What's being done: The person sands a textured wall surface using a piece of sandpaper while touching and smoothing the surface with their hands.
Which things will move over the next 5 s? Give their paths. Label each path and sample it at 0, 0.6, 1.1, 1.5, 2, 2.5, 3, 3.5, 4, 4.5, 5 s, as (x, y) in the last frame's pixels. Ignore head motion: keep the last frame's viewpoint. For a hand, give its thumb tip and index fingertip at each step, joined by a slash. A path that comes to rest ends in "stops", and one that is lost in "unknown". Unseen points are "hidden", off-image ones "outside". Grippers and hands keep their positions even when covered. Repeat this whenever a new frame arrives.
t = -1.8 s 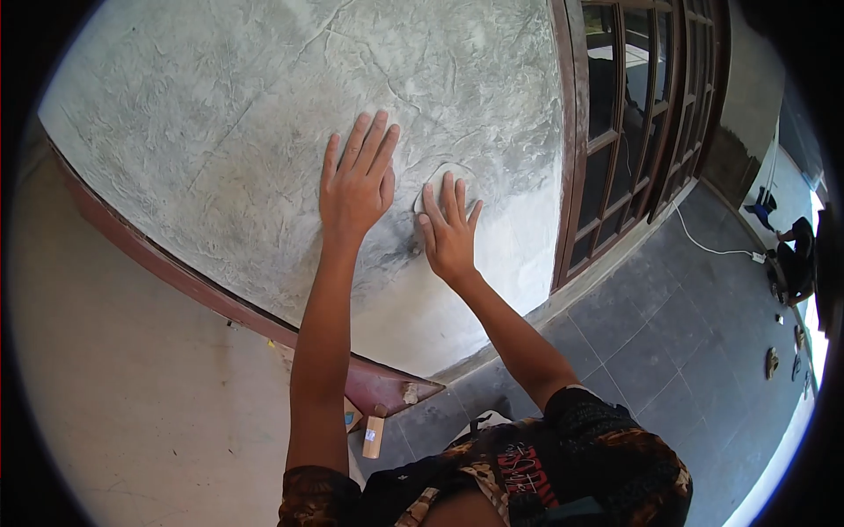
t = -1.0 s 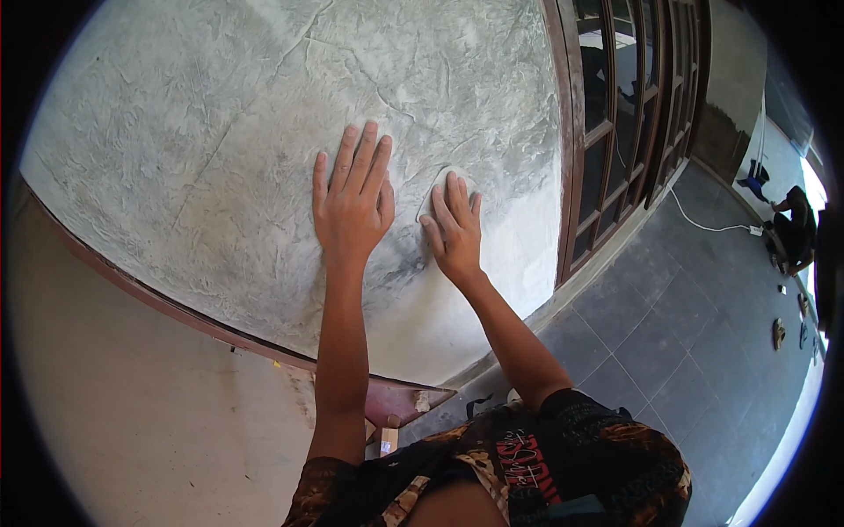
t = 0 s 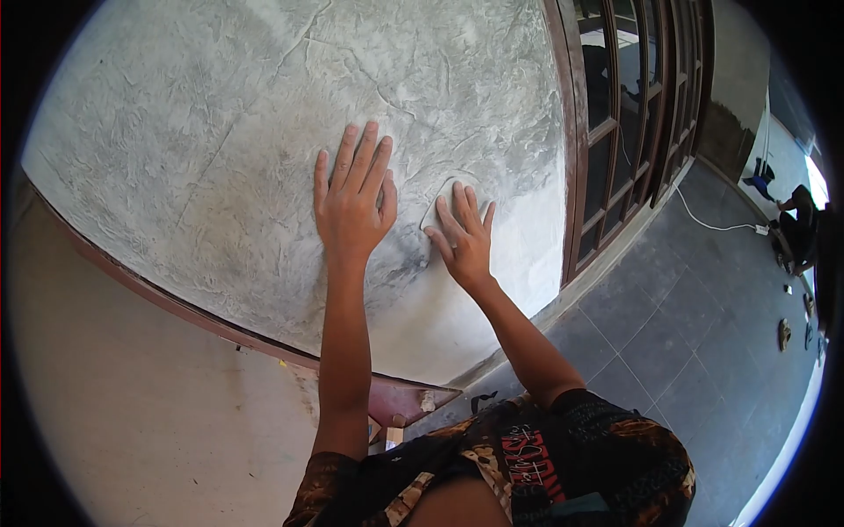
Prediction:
small pale piece of sandpaper: (451, 208) (454, 214) (442, 165) (437, 165) (451, 212) (441, 161) (451, 220) (446, 173) (453, 203) (442, 185) (443, 194)
left hand: (382, 173)/(388, 143) (383, 173)/(388, 144) (383, 174)/(388, 145) (384, 174)/(388, 144) (393, 176)/(401, 145) (401, 173)/(417, 142) (400, 168)/(417, 139) (399, 172)/(417, 143) stops
right hand: (426, 229)/(436, 195) (427, 232)/(438, 200) (419, 204)/(433, 170) (416, 207)/(429, 172) (425, 226)/(438, 196) (418, 201)/(432, 167) (423, 231)/(435, 203) (419, 207)/(434, 173) (427, 218)/(442, 186) (421, 213)/(431, 179) (420, 221)/(430, 187)

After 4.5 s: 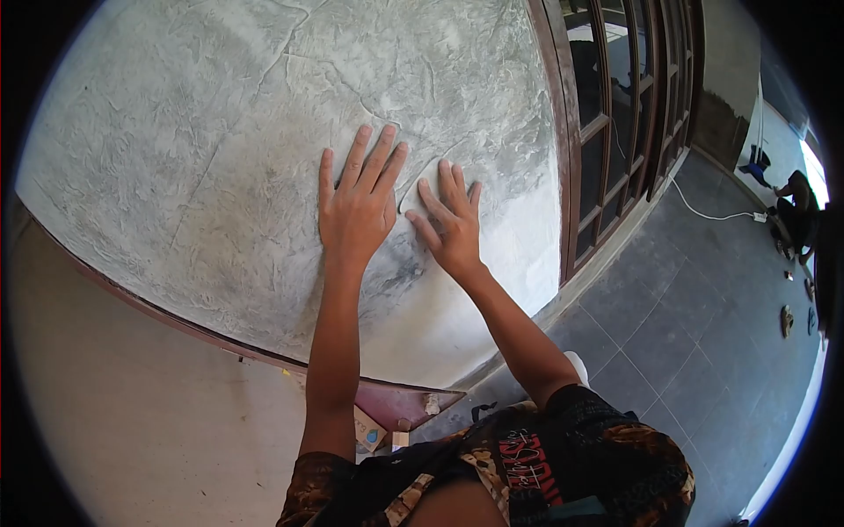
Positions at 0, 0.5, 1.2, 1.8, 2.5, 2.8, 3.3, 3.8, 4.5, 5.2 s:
small pale piece of sandpaper: (433, 192) (434, 201) (441, 203) (427, 168) (429, 168) (429, 170) (444, 225) (431, 174) stops
right hand: (412, 221)/(421, 187) (412, 229)/(421, 195) (418, 225)/(427, 191) (408, 210)/(417, 176) (404, 199)/(415, 162) (411, 207)/(420, 174) (419, 236)/(430, 208) (415, 208)/(420, 180) (418, 200)/(422, 172) (418, 202)/(423, 175)

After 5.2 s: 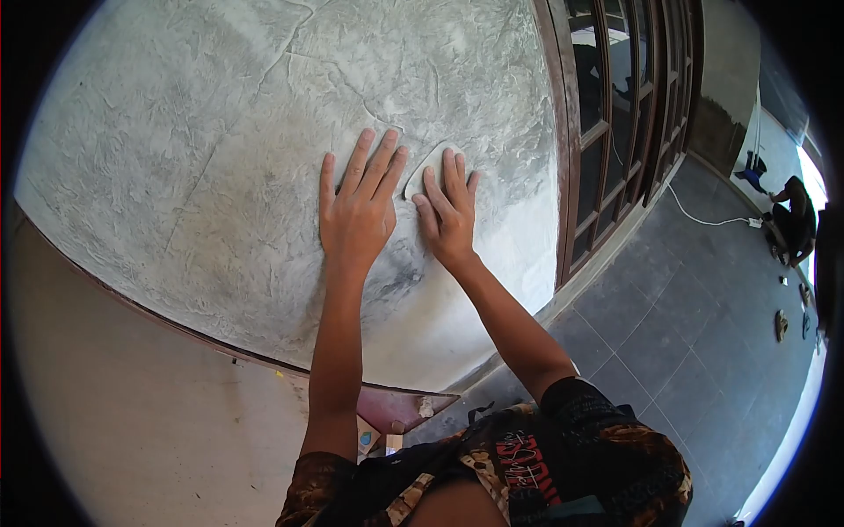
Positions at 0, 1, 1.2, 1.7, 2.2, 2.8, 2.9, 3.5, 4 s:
small pale piece of sandpaper: (435, 177) (431, 191) (436, 236) (432, 208) (428, 202) (443, 189) (421, 170) (438, 190) hidden
left hand: (378, 186)/(404, 153) (378, 186)/(401, 154) (377, 184)/(400, 153) (387, 185)/(402, 151) (446, 198)/(427, 173) (460, 176)/(421, 176) (452, 160)/(407, 163) (461, 174)/(421, 183) unknown
right hand: (418, 207)/(424, 180) (414, 225)/(413, 197) (419, 250)/(418, 224) (418, 237)/(412, 208) (497, 178)/(473, 164) (497, 163)/(475, 151) (499, 164)/(477, 152) (498, 165)/(476, 153) (491, 140)/(465, 133)

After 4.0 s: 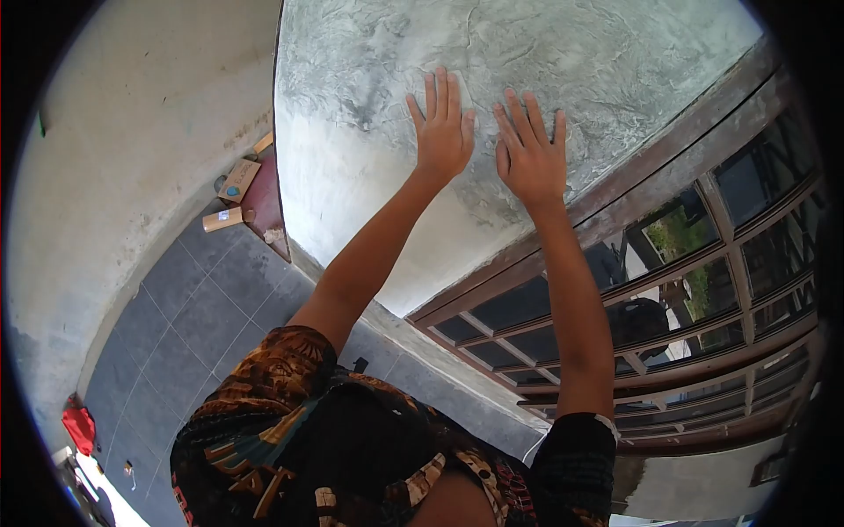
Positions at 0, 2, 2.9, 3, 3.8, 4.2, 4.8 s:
small pale piece of sandpaper: hidden hidden (452, 139) (442, 82) (444, 99) (437, 142) (432, 80)

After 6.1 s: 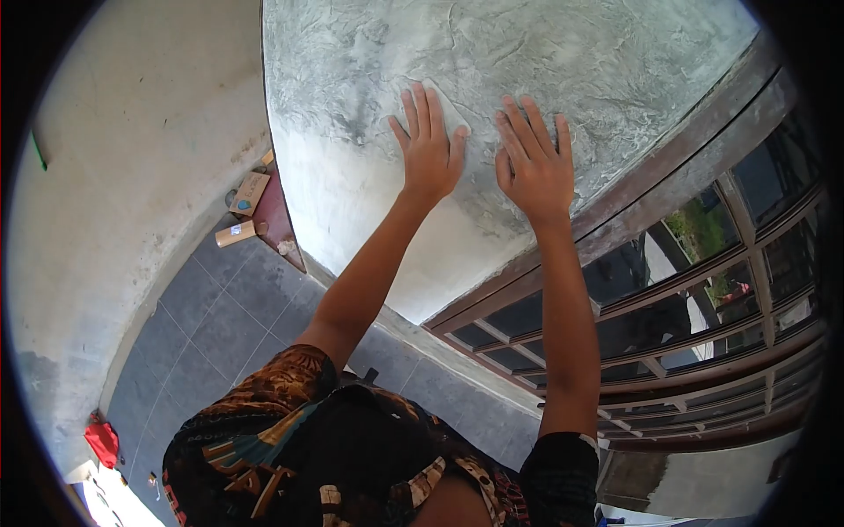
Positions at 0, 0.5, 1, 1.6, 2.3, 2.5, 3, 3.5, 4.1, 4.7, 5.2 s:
small pale piece of sandpaper: (442, 146) (442, 132) (446, 128) (446, 97) (438, 94) (457, 176) (424, 101) (432, 145) (438, 96) (455, 126) (444, 129)

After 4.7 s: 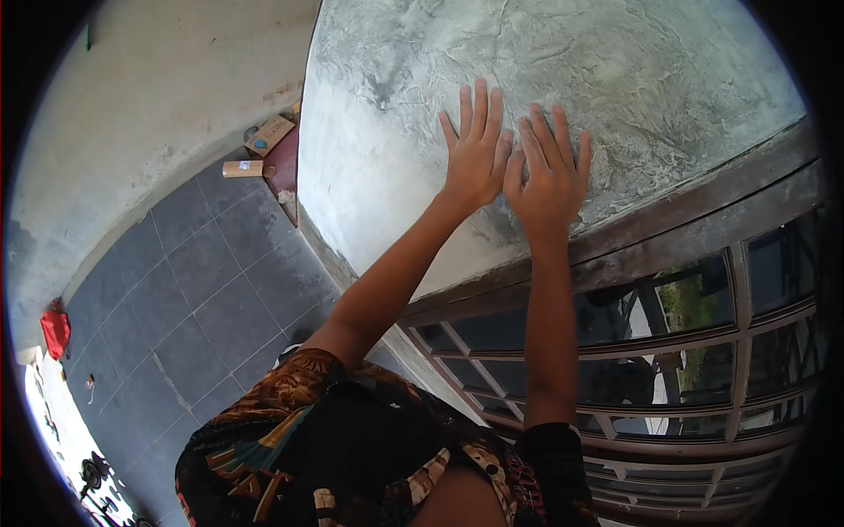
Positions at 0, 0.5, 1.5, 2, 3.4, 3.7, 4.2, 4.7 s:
small pale piece of sandpaper: (479, 115) (467, 114) (452, 92) (462, 171) (476, 158) (464, 136) (449, 130) (470, 123)
left hand: (507, 144)/(496, 101) (493, 142)/(479, 100) (478, 119)/(456, 82) (486, 181)/(472, 140) (501, 178)/(491, 132) (491, 157)/(475, 114) (475, 153)/(458, 114) (495, 150)/(477, 108)

